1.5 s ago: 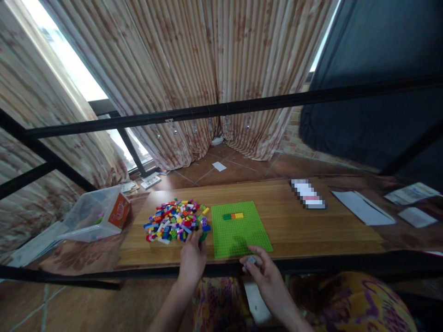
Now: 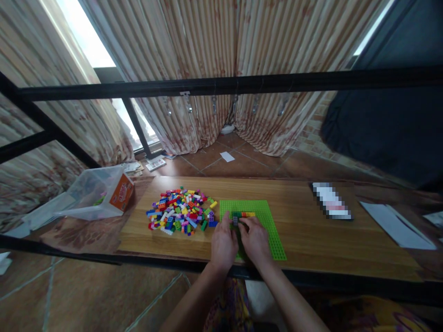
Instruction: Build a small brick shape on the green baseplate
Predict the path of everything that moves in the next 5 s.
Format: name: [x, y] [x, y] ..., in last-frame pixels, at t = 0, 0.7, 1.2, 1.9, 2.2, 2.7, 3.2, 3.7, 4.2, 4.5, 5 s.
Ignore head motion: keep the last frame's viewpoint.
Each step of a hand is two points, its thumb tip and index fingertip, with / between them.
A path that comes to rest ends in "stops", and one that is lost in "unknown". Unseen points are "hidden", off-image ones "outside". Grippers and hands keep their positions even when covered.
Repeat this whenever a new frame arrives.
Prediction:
blue brick: [213, 223] [213, 223] [213, 223] [213, 223] [213, 223] [213, 223] [213, 223] [215, 224] [225, 234] [231, 230] [234, 228]
left hand: [231, 231]/[230, 212] [232, 229]/[233, 216] [234, 232]/[239, 222] [231, 231]/[239, 223] [231, 235]/[236, 219] [243, 236]/[238, 220] [232, 234]/[234, 220] [210, 226]/[216, 223] [223, 238]/[227, 233] [231, 234]/[233, 231] [240, 233]/[232, 225]
right hand: [242, 223]/[238, 220] [240, 223]/[236, 219] [239, 223]/[233, 220] [239, 222]/[232, 220] [261, 228]/[253, 223] [269, 240]/[262, 235] stops

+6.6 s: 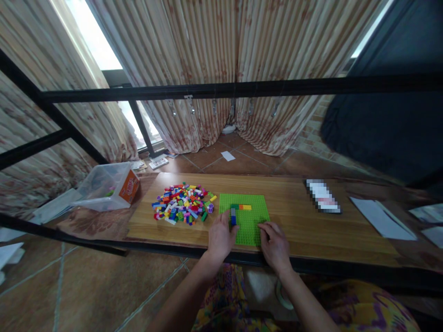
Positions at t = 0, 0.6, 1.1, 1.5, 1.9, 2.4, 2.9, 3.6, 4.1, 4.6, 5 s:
dark green brick: [204, 216] [204, 216] [204, 216] [204, 216] [204, 216] [204, 216] [204, 216] [204, 216] [203, 216] [242, 238] [249, 230]
left hand: [235, 227]/[230, 212] [238, 234]/[234, 218] [239, 233]/[235, 219] [238, 232]/[235, 219] [225, 225]/[226, 214] [230, 224]/[231, 224] [230, 223]/[232, 225] [229, 224]/[231, 226] [201, 222]/[201, 221] [236, 242]/[241, 240] [243, 232]/[248, 229]
right hand: [263, 231]/[257, 227] [263, 230]/[257, 227] [262, 231]/[258, 227] [262, 231]/[257, 227] [253, 225]/[248, 223] [238, 222]/[236, 223] [238, 223]/[236, 226] [237, 222]/[236, 228] [257, 226]/[254, 225] [248, 239]/[242, 231] [254, 232]/[248, 227]

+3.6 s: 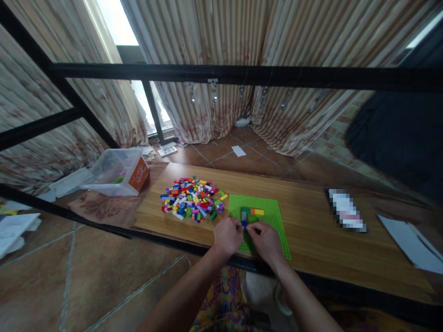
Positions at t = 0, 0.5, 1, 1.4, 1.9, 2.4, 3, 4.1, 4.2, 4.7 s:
dark green brick: [213, 216] [212, 215] [254, 246] [261, 238] [261, 218] stops
left hand: [239, 227]/[241, 229] [210, 221]/[209, 219] [247, 249]/[252, 247] [255, 239]/[260, 237] [238, 219]/[240, 208] [250, 224]/[254, 214] [259, 231]/[264, 219] [254, 229]/[262, 216] [251, 229]/[259, 215] [254, 235]/[263, 223]
right hand: [248, 226]/[246, 231] [272, 235]/[267, 233] [261, 249]/[255, 238] [268, 241]/[261, 234] [261, 220]/[263, 219] [270, 217]/[268, 217] [267, 214]/[265, 217] [268, 216]/[264, 218] stops

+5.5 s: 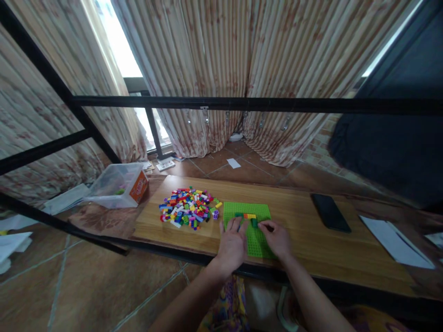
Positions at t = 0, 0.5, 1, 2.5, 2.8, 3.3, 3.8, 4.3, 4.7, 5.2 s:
blue brick: hidden hidden hidden [182, 197] [200, 219] [228, 236] [226, 243] [224, 245] [226, 245] [259, 239]
orange brick: hidden hidden hidden hidden [196, 224] [227, 245] [217, 250] [214, 241] [211, 235] [209, 229]
left hand: [243, 237]/[248, 222] [198, 225]/[199, 213] [173, 230]/[173, 221] [183, 201]/[182, 199] [195, 213]/[199, 218] [229, 242]/[229, 235] [229, 250]/[233, 246] [225, 243]/[228, 245] [224, 244]/[224, 243] [211, 231]/[214, 225]
right hand: [260, 224]/[259, 227] [262, 226]/[261, 229] [262, 228]/[262, 230] [261, 228]/[262, 230] [262, 226]/[261, 228] [235, 239]/[232, 234] [230, 243]/[230, 242] [239, 237]/[233, 235] [227, 237]/[224, 238] [258, 234]/[258, 233]

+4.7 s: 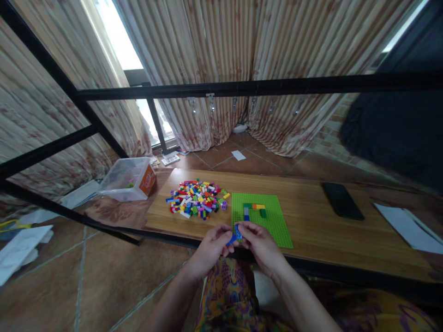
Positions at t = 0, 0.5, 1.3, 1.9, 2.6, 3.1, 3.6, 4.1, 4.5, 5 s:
blue brick: [237, 232] [268, 227] [264, 221] stops
orange brick: [221, 224] [218, 219] [210, 213] stops
left hand: [234, 232]/[234, 232] [220, 221]/[222, 215] [227, 223]/[231, 214] [255, 228]/[258, 221] [261, 237]/[266, 222] [261, 236]/[265, 222] [262, 236]/[266, 224] [260, 238]/[266, 224] [258, 241]/[263, 231] [263, 242]/[264, 228]
right hand: [237, 225]/[234, 227] [267, 222]/[267, 222] [264, 224]/[269, 225] [263, 222]/[269, 226] [269, 217]/[267, 221] [269, 216]/[267, 220] [269, 217]/[266, 221] [267, 217]/[265, 220] [267, 220]/[266, 220] [266, 222]/[266, 221]

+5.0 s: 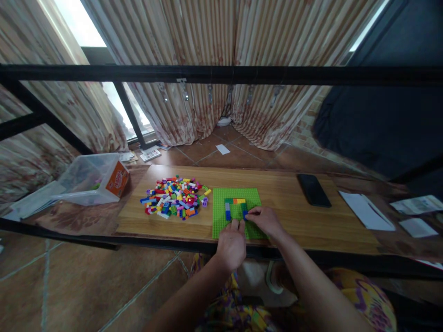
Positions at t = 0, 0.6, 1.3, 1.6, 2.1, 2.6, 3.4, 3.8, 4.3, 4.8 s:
lime green brick: hidden hidden hidden hidden hidden hidden [219, 234] [235, 218] stops
left hand: [243, 237]/[244, 223] [243, 236]/[244, 223] [226, 243]/[230, 230] [194, 234]/[197, 223] [179, 226]/[183, 218] [172, 216]/[173, 205] [216, 242]/[219, 231] [220, 232]/[223, 218] [228, 232]/[232, 217] [228, 232]/[232, 217]
right hand: [246, 216]/[246, 216] [246, 216]/[246, 216] [256, 217]/[250, 212] [217, 225]/[210, 224] [204, 213]/[202, 209] [206, 222]/[202, 220] [225, 234]/[224, 230] [239, 221]/[233, 213] [238, 221]/[231, 212] [254, 221]/[253, 212]

